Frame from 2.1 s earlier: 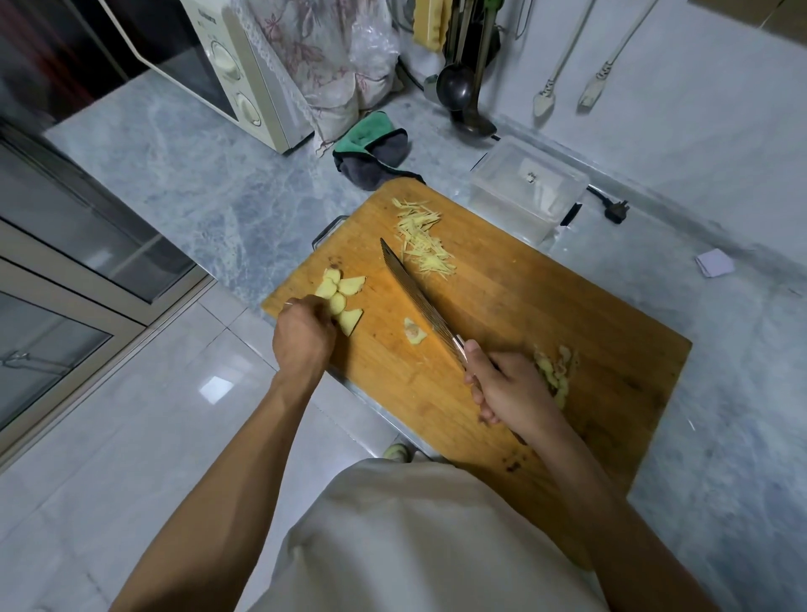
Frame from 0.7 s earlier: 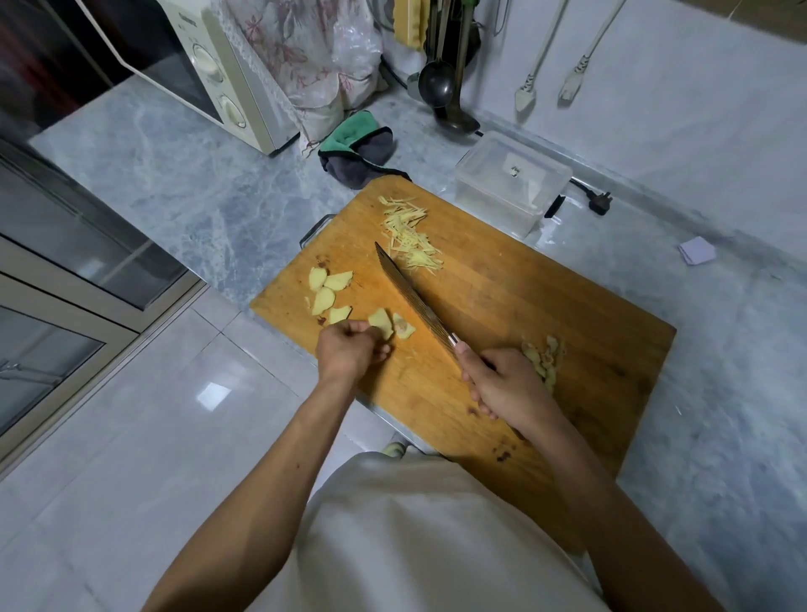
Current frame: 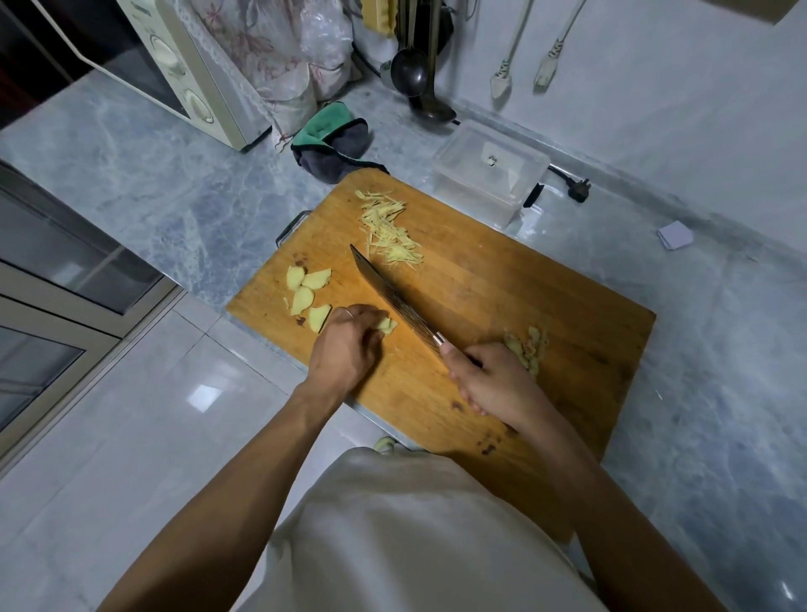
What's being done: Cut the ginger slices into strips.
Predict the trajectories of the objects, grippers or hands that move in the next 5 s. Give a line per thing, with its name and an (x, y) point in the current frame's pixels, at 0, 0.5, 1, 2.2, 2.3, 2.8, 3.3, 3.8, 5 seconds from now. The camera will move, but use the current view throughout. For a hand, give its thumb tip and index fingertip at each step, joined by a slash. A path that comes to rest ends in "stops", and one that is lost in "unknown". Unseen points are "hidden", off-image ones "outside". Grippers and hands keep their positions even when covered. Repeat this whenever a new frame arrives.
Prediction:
kitchen knife: (416, 321) (419, 322) (427, 316) (422, 321) (419, 323) (419, 344) (427, 338) (434, 335) (404, 341)
small ginger slice: (387, 326) (387, 326) (387, 327) (368, 343) (368, 343) (382, 334) (390, 327) (396, 325) hidden
broad ginger slice: (362, 331) (363, 338) (365, 346) (364, 349) (364, 349) (380, 336) (387, 329) (392, 328) hidden
left hand: (374, 330)/(384, 310) (357, 342)/(354, 350) (373, 325)/(386, 314) (364, 342)/(363, 327) (359, 333)/(357, 319) (379, 338)/(379, 344) (381, 330)/(379, 330) (387, 344)/(390, 332) (381, 350)/(394, 339)
right hand: (441, 342)/(455, 382) (443, 339)/(456, 380) (450, 338)/(456, 380) (445, 342)/(448, 381) (443, 344)/(446, 383) (449, 356)/(455, 399) (457, 349)/(469, 393) (460, 344)/(479, 393) (425, 357)/(452, 399)

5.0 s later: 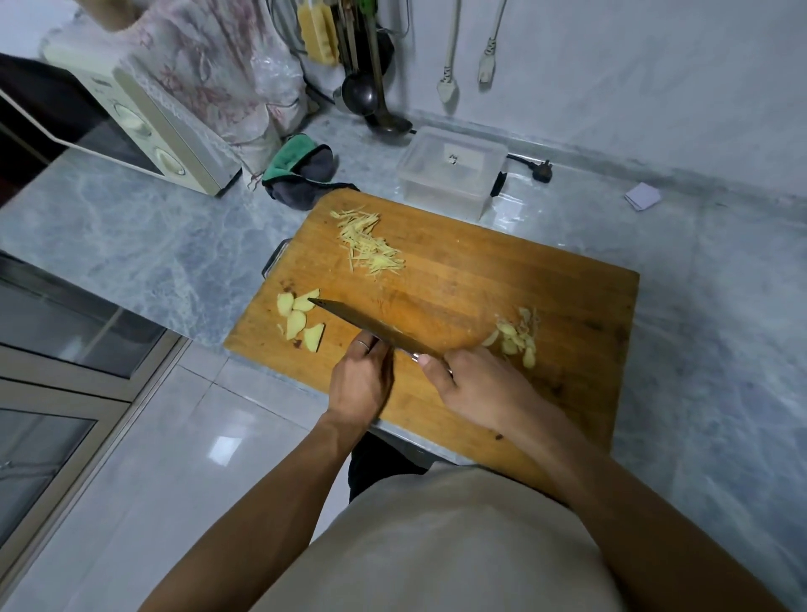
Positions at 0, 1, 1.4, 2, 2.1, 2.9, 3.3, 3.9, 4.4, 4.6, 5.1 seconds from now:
left hand: (379, 356)/(390, 343) (393, 348)/(384, 355) (395, 349)/(386, 354) (392, 351)/(385, 357) (391, 353)/(384, 356) (391, 349)/(383, 356) (389, 351)/(381, 362) (387, 352)/(384, 355) (383, 354)/(383, 356) (380, 359)/(379, 362) (382, 362)/(378, 370)
right hand: (418, 350)/(453, 387) (425, 361)/(445, 389) (424, 360)/(447, 392) (419, 362)/(442, 392) (420, 363)/(443, 393) (418, 362)/(444, 393) (414, 362)/(437, 384) (416, 361)/(439, 393) (417, 361)/(441, 390) (416, 364)/(440, 390) (411, 365)/(435, 385)

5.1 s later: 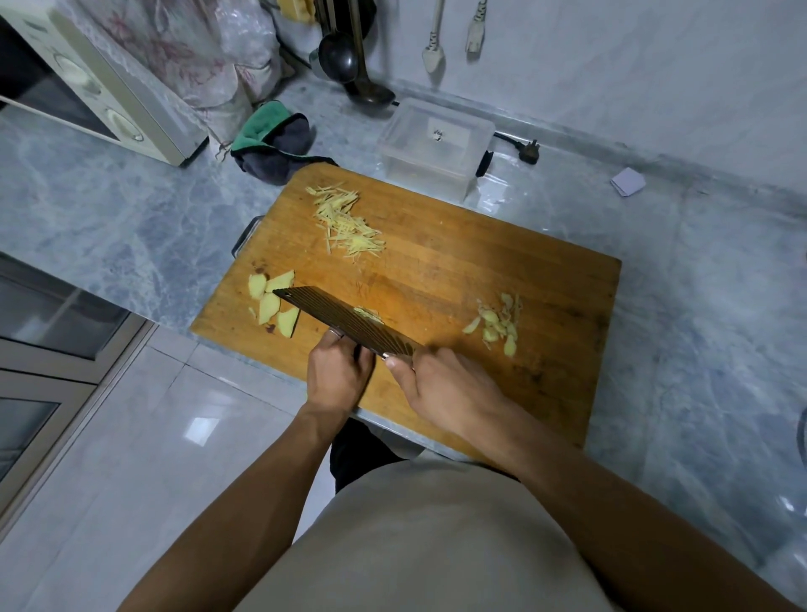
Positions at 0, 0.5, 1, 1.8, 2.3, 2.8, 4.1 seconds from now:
left hand: (360, 349)/(356, 357) (364, 337)/(361, 346) (363, 338)/(363, 336) (368, 331)/(366, 328) (371, 330)/(369, 325) (369, 334)/(367, 331) (363, 342)/(363, 346)
right hand: (390, 354)/(414, 373) (394, 353)/(425, 383) (390, 337)/(418, 378) (400, 341)/(432, 383) (400, 340)/(431, 382) (396, 341)/(423, 381) (393, 350)/(427, 385)

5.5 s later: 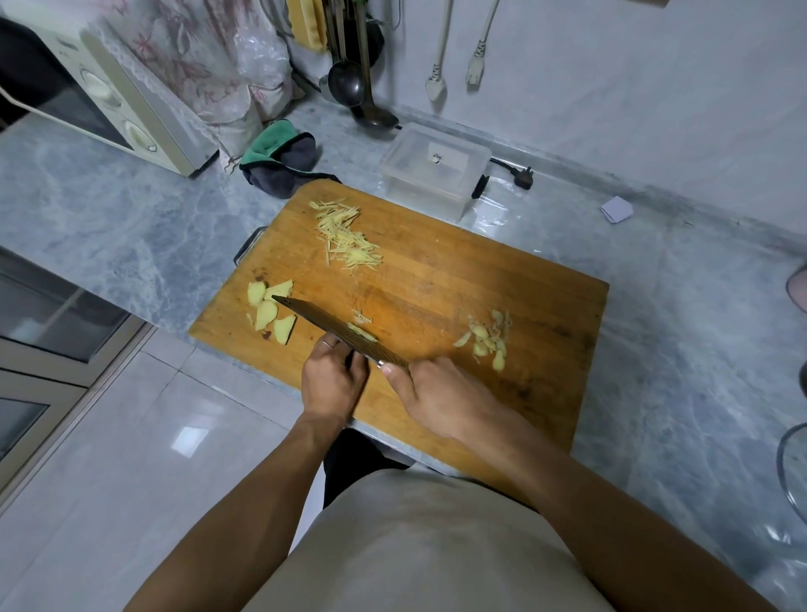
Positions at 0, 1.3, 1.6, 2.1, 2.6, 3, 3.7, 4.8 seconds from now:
left hand: (352, 359)/(352, 362) (354, 357)/(353, 357) (354, 356)/(354, 357) (365, 357)/(357, 368) (364, 358)/(357, 366) (364, 359)/(355, 372) (363, 359)/(356, 372) (363, 363)/(355, 379)

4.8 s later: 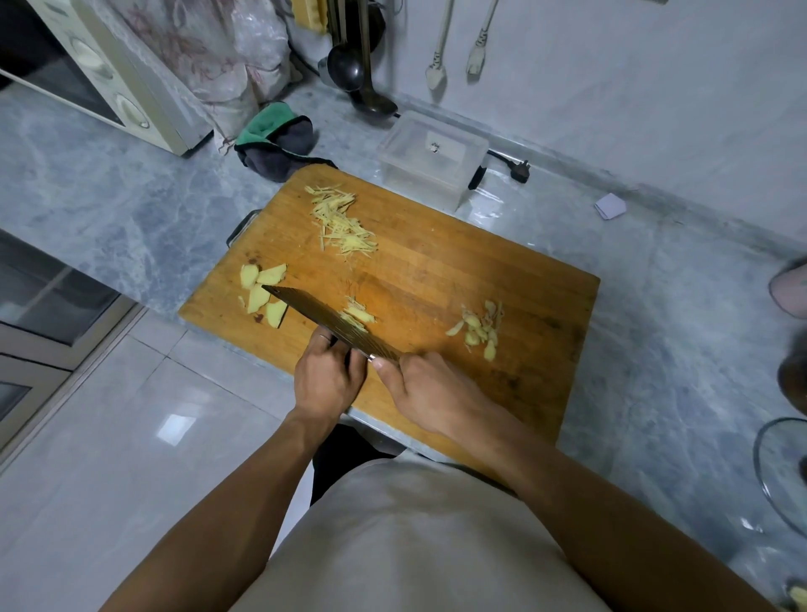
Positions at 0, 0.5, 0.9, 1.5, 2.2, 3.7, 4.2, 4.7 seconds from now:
kitchen knife: (354, 336) (353, 335) (352, 335) (351, 334) (350, 336) (383, 329) (377, 362) (407, 307)
left hand: (355, 349)/(346, 365) (354, 350)/(347, 362) (353, 355)/(347, 371) (350, 350)/(347, 362) (352, 349)/(347, 365) (302, 334)/(311, 316) (362, 320)/(364, 317) (322, 284)/(324, 284)
right hand: (374, 356)/(401, 389) (373, 355)/(397, 382) (372, 354)/(395, 382) (371, 355)/(397, 386) (370, 355)/(400, 389) (407, 354)/(438, 362) (399, 391)/(434, 365) (423, 334)/(452, 352)

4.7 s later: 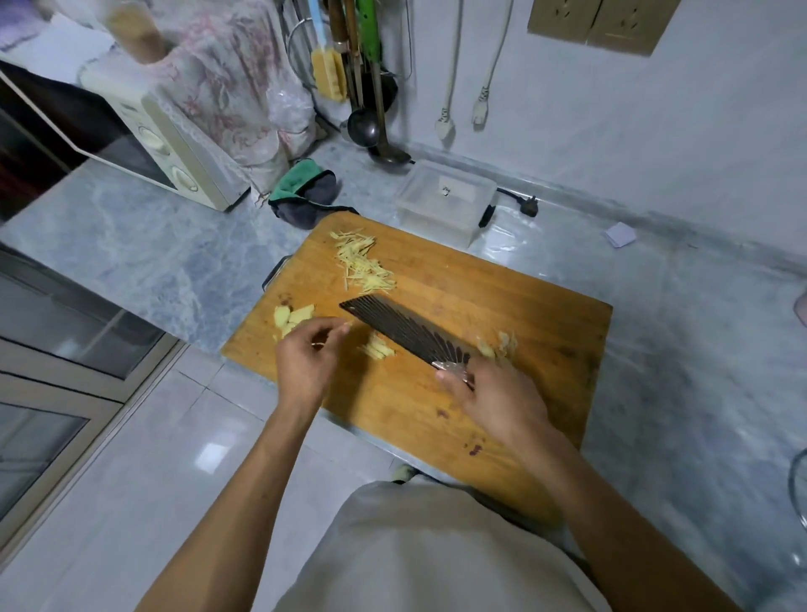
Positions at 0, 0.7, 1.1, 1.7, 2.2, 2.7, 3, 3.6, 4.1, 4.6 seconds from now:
kitchen knife: (422, 342) (436, 300) (434, 267) (438, 282) (437, 285) (438, 288) (438, 285) (437, 295) (431, 288) (429, 280)
small bunch of ginger strips: (377, 347) (374, 338) (366, 264) (370, 274) (369, 269) hidden hidden hidden hidden hidden
left hand: (346, 323)/(347, 323) (366, 338)/(376, 332) (359, 259)/(363, 259) (351, 279)/(362, 271) (350, 272)/(361, 267) (344, 267)/(351, 262) (348, 271)/(351, 260) (374, 339)/(378, 311) (367, 285)/(373, 282) (353, 268)/(358, 266)
right hand: (437, 367)/(466, 382) (452, 324)/(471, 365) (449, 289)/(470, 328) (450, 301)/(471, 342) (450, 305)/(467, 346) (452, 309)/(473, 348) (453, 307)/(473, 346) (452, 316)/(467, 356) (448, 311)/(460, 350) (444, 297)/(458, 341)

